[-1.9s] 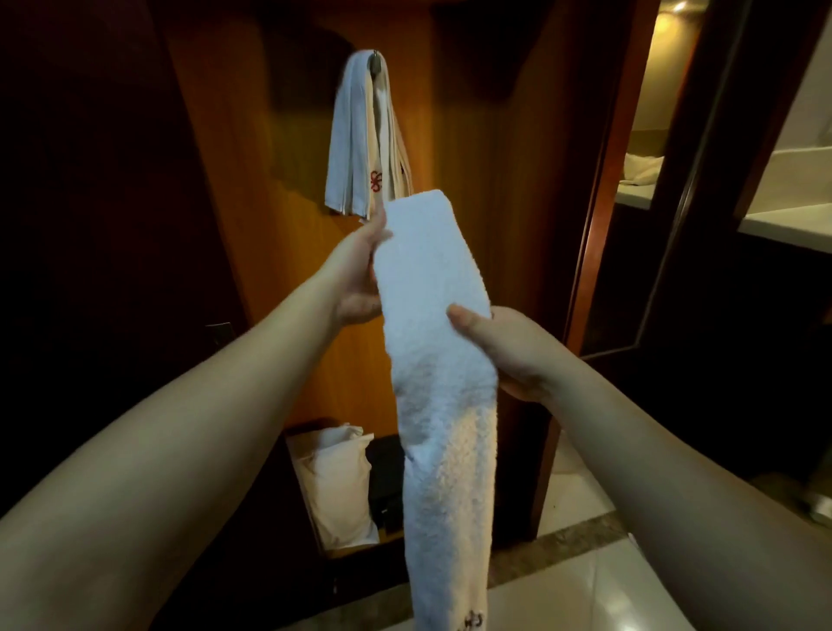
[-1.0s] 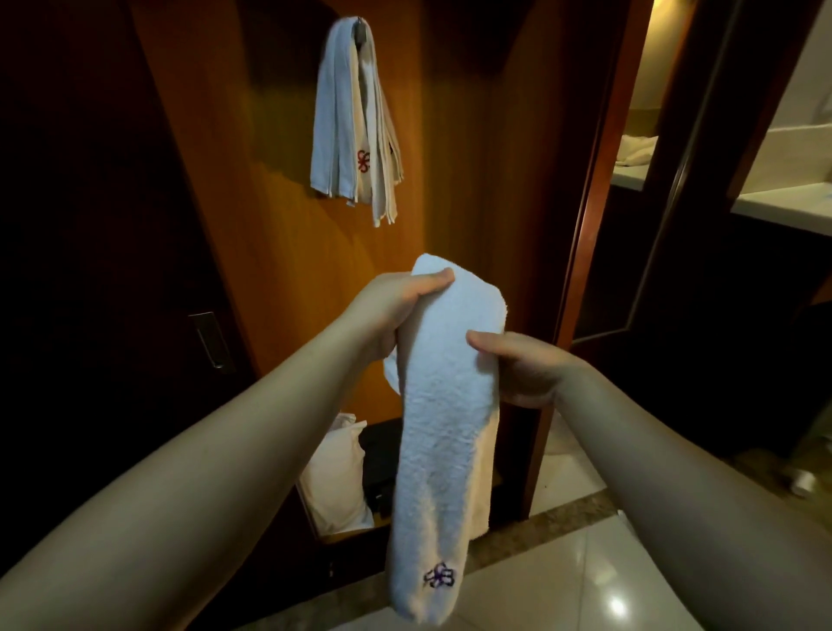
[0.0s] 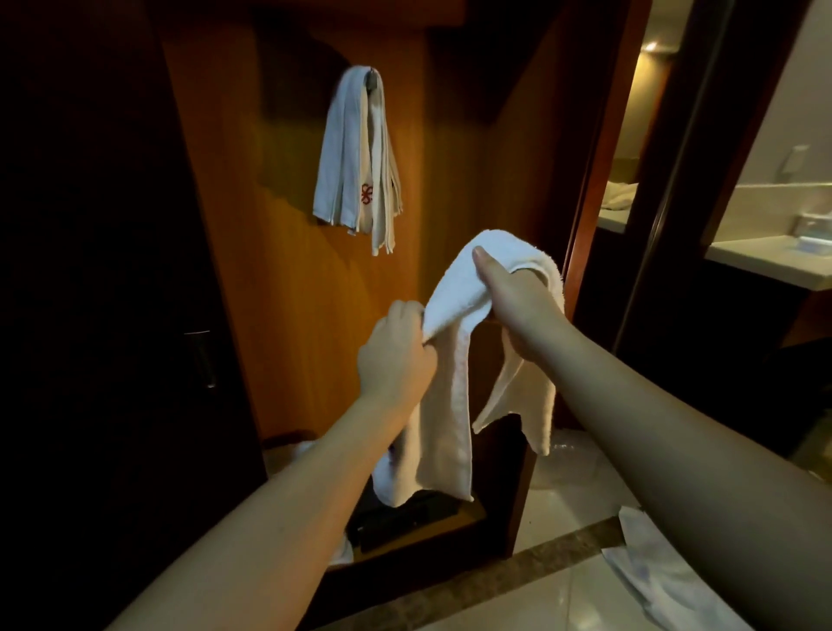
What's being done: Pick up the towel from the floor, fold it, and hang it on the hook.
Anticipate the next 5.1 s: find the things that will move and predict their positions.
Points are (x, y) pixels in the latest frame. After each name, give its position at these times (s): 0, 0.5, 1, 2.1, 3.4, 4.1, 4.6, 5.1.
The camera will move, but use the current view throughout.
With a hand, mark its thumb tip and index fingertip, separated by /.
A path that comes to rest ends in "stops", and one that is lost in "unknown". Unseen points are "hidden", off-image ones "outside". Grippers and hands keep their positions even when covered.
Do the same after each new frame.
white towel with purple flower emblem: (458, 299) (482, 316) (467, 318) (481, 344) (400, 236) (395, 195) (337, 107) (350, 51)
left hand: (425, 338)/(421, 317) (352, 358)/(351, 345) (299, 338)/(306, 334) (280, 387)/(279, 395) (410, 335)/(439, 325) (309, 208)/(335, 218) (273, 111)/(279, 117) (283, 25)/(297, 57)
right hand: (476, 240)/(485, 262) (534, 251)/(550, 272) (544, 259)/(549, 266) (577, 319)/(551, 311) (432, 191)/(410, 230) (437, 174)/(443, 193) (405, 109)/(400, 116) (416, 36)/(418, 50)

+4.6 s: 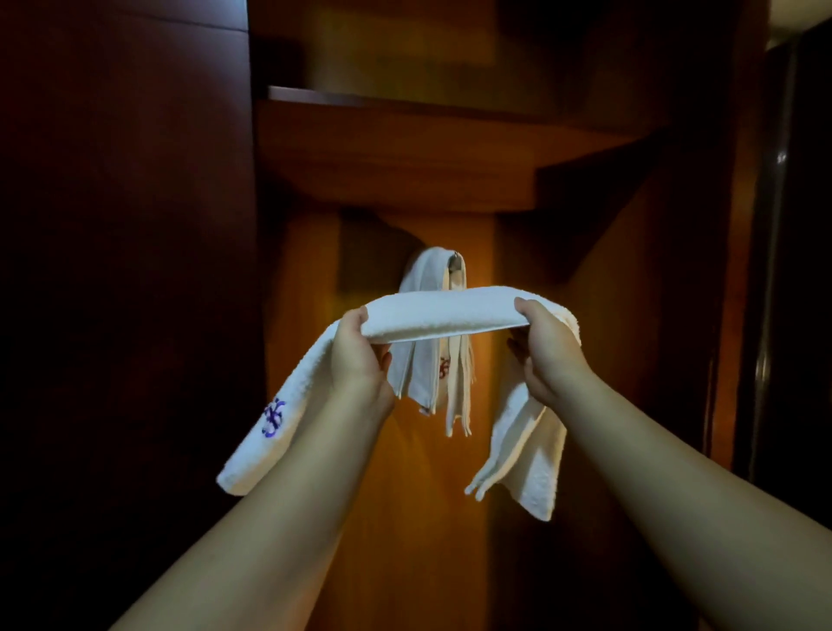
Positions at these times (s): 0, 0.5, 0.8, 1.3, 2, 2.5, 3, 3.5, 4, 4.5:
white towel with purple flower emblem: (449, 312) (448, 247) (448, 235) (437, 238) (430, 242) (409, 266) (399, 290) (389, 313) (389, 313) hidden
left hand: (370, 313)/(375, 317) (384, 228)/(386, 249) (385, 221)/(392, 250) (387, 223)/(374, 250) (384, 228)/(380, 255) (401, 282)/(407, 286) (394, 320)/(406, 323) (381, 384)/(392, 393) (460, 526)/(448, 502) outside
right hand: (514, 302)/(507, 308) (512, 228)/(508, 237) (505, 214)/(484, 226) (483, 215)/(470, 229) (476, 232)/(462, 246) (462, 273)/(453, 276) (469, 298)/(454, 306) (484, 375)/(478, 386) (537, 539)/(544, 521) outside

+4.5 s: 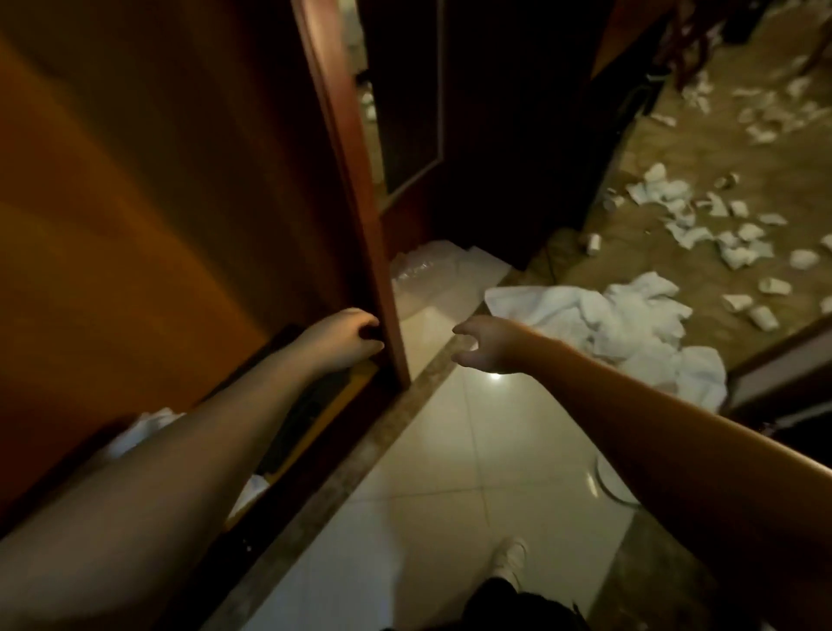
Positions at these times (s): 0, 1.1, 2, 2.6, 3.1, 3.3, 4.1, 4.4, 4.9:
white towel with small dark emblem and tag: (630, 319) (630, 319) (637, 313) (646, 290) (660, 232) (661, 208) (607, 218) (606, 202) (462, 303)
left hand: (384, 339)/(377, 318) (580, 295)/(576, 296) (609, 341)/(600, 343) (620, 307)/(616, 312) (642, 252)/(634, 251) (641, 219)/(635, 224) (650, 109)/(635, 132) (618, 113)/(590, 139) (336, 215)/(334, 217)
right hand: (452, 356)/(457, 328) (648, 340)/(651, 348) (626, 349)/(631, 361) (647, 327)/(651, 330) (666, 251)/(671, 252) (677, 213)/(674, 220) (669, 121)/(666, 124) (689, 67)/(666, 84) (521, 65)/(498, 114)

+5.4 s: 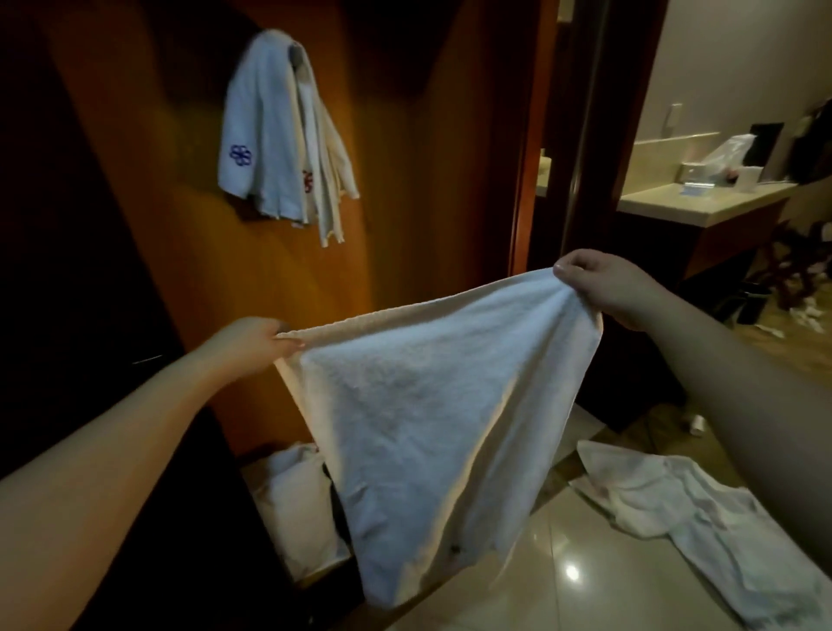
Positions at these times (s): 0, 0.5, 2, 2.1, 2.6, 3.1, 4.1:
white towel with small dark emblem and tag: (435, 416) (349, 479) (345, 543) (340, 548) (303, 538) (284, 560) (239, 610)
left hand: (301, 340)/(291, 341) (190, 304)/(215, 313) (271, 313)/(324, 329) (279, 303)/(329, 316) (242, 304)/(268, 306) (174, 337)/(196, 349) (196, 364)/(216, 372)
right hand: (553, 266)/(553, 278) (493, 306)/(501, 312) (297, 309)/(310, 317) (295, 306)/(311, 313) (392, 382)/(401, 376) (437, 312)/(451, 325) (323, 468)/(331, 459)

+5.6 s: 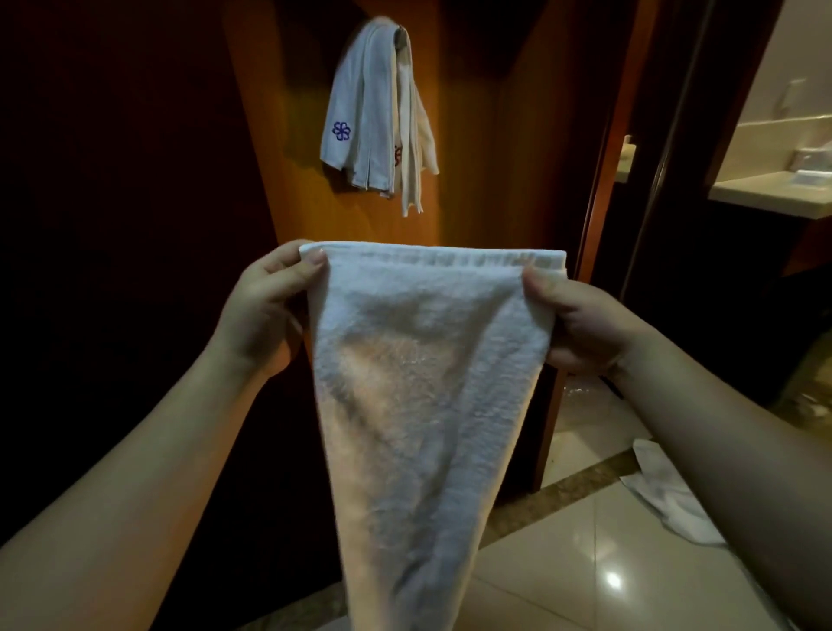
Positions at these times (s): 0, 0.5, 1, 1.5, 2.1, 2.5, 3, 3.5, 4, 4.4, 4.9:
white towel with small dark emblem and tag: (422, 423) (450, 456) (441, 477) (453, 514) (448, 532) (446, 522) (469, 467) (466, 436) (442, 360) (463, 391) (453, 359)
left hand: (332, 256)/(350, 263) (353, 313)/(367, 324) (381, 414)/(383, 409) (385, 409)/(384, 410) (447, 413)/(466, 425) (444, 370)/(461, 387) (454, 337)/(420, 315) (455, 299)/(452, 276) (437, 376)/(443, 375) (447, 315)/(450, 321) (439, 292)/(439, 296)
right hand: (520, 271)/(479, 280) (489, 313)/(464, 325) (481, 368)/(470, 382) (491, 388)/(472, 402) (463, 407)/(431, 409) (426, 453)/(427, 406) (483, 354)/(471, 347) (473, 364)/(467, 363) (470, 274)/(449, 279) (499, 319)/(445, 349) (460, 407)/(446, 385)

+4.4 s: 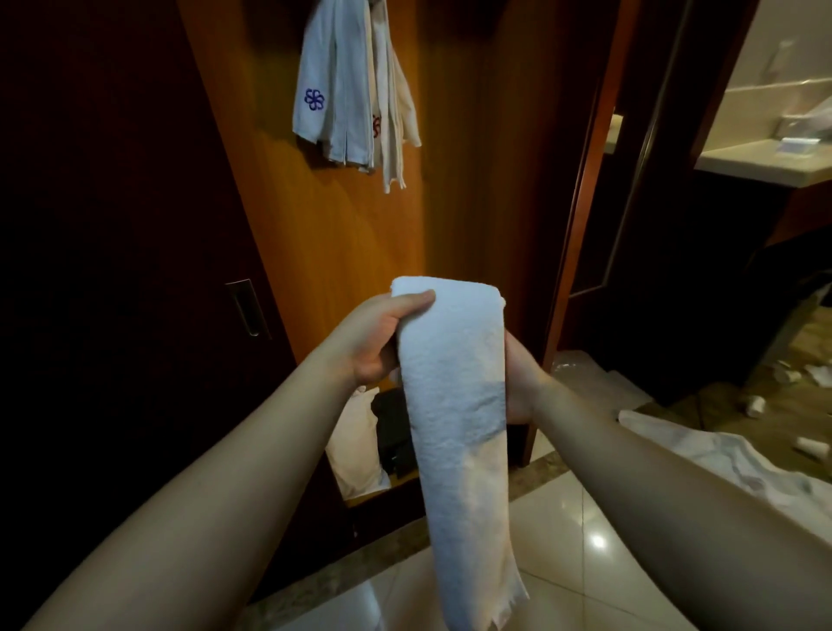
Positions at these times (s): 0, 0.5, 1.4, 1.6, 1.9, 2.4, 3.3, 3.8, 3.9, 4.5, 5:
white towel with small dark emblem and tag: (452, 377) (442, 346) (457, 299) (448, 274) (429, 181) (404, 86) (427, 32) outside outside outside outside
left hand: (434, 298)/(437, 304) (425, 274)/(425, 277) (424, 334)/(438, 325) (416, 319)/(426, 315) (355, 251)/(378, 266) (408, 158)/(418, 176) (393, 20)/(385, 42) outside outside outside outside
right hand: (489, 300)/(433, 334) (450, 398)/(434, 373) (500, 198)/(463, 211) (484, 172)/(446, 194) (438, 112)/(424, 162) outside/(419, 58) (469, 23)/(465, 28) outside outside outside outside

